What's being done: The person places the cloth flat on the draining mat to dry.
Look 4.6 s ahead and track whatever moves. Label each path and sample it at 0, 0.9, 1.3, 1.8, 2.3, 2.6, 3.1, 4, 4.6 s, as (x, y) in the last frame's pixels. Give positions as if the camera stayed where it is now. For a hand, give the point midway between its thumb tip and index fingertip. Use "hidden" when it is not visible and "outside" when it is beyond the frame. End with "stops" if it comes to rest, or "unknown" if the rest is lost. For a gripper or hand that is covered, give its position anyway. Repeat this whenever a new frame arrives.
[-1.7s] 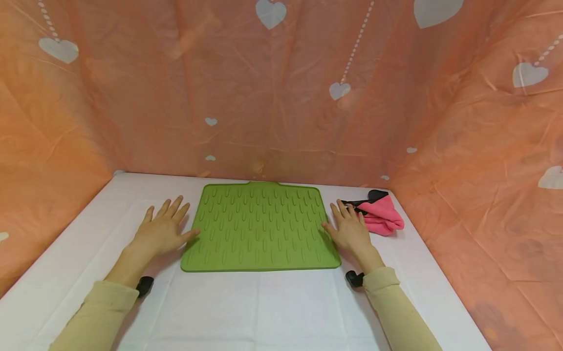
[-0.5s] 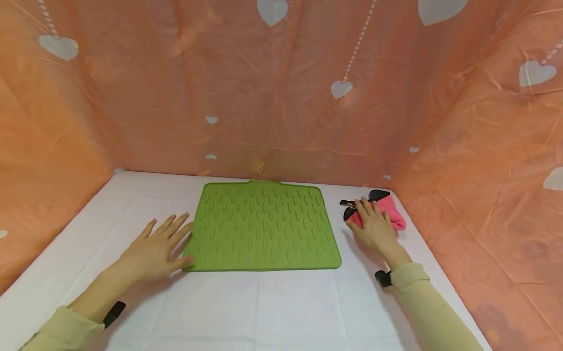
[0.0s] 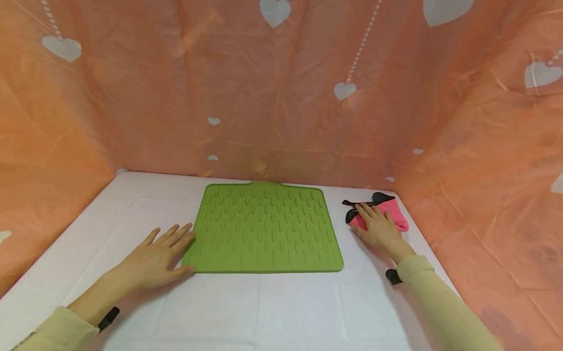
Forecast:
pink cloth with black trim: (384, 214) (384, 211) (383, 210) (371, 208) (372, 211) (354, 202) (308, 195) (262, 225) (257, 228)
right hand: (352, 217) (351, 220) (354, 217) (366, 206) (371, 188) (355, 177) (308, 164) (252, 200) (233, 218)

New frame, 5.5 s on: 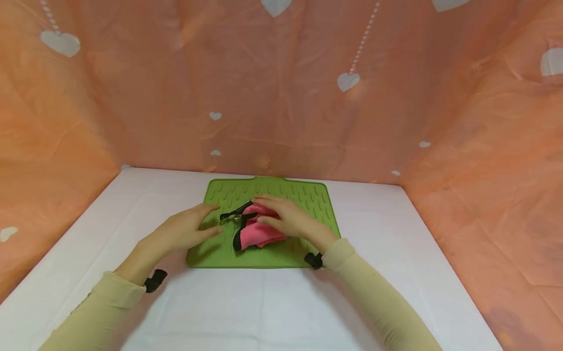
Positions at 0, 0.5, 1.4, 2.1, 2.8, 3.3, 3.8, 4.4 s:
pink cloth with black trim: (259, 227) (262, 225) (267, 221) stops
left hand: (217, 219) (234, 214) (237, 200) (254, 215) (235, 194) (224, 203) (222, 217) (229, 206)
right hand: (251, 211) (266, 210) (282, 198) (286, 204) (305, 196) (303, 208) (310, 196) (308, 193)

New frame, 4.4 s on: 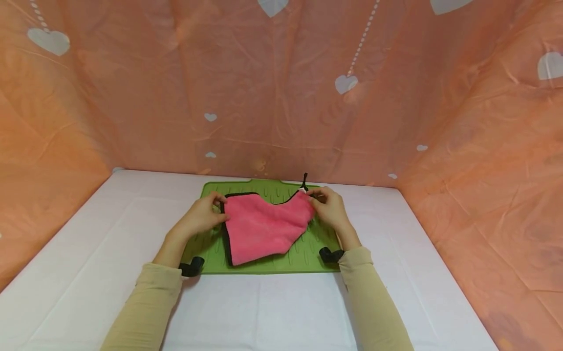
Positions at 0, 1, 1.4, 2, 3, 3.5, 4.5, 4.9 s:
pink cloth with black trim: (265, 225) (266, 221) (266, 221) (266, 220) (268, 216) (267, 215) stops
left hand: (225, 209) (223, 209) (220, 222) (220, 216) (222, 203) (236, 227) (237, 241) (233, 227)
right hand: (305, 196) (309, 199) (307, 212) (304, 214) (308, 203) (284, 230) (273, 239) (276, 223)

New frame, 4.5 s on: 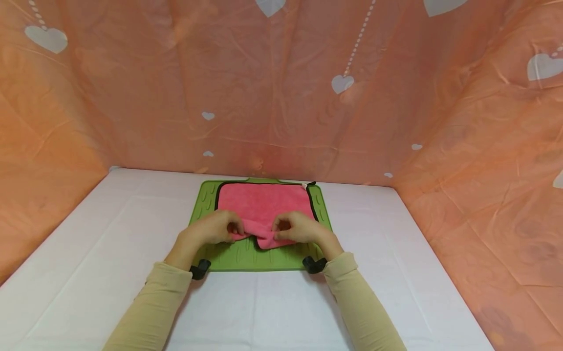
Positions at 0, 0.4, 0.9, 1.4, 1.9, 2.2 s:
left hand: (235, 239) (231, 225) (225, 224) (224, 225) stops
right hand: (270, 237) (273, 221) (273, 222) (278, 221) (295, 236) (293, 234)

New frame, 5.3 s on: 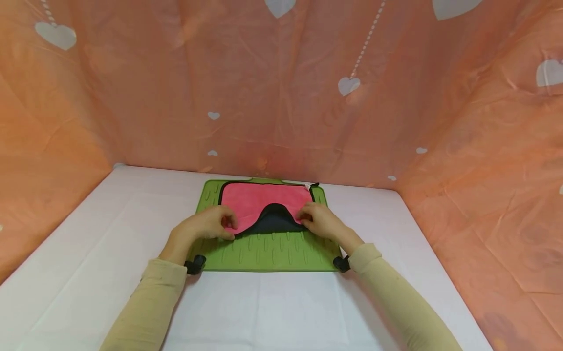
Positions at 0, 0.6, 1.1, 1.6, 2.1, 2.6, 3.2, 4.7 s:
pink cloth with black trim: (267, 207) (267, 207) (268, 218) (269, 225) (269, 228) (268, 228) (267, 228) (270, 224)
left hand: (230, 234) (228, 235) (219, 244) (211, 264) (212, 271) (219, 227) (223, 201) (243, 223)
right hand: (296, 221) (298, 224) (310, 240) (315, 264) (315, 272) (313, 228) (311, 202) (299, 229)

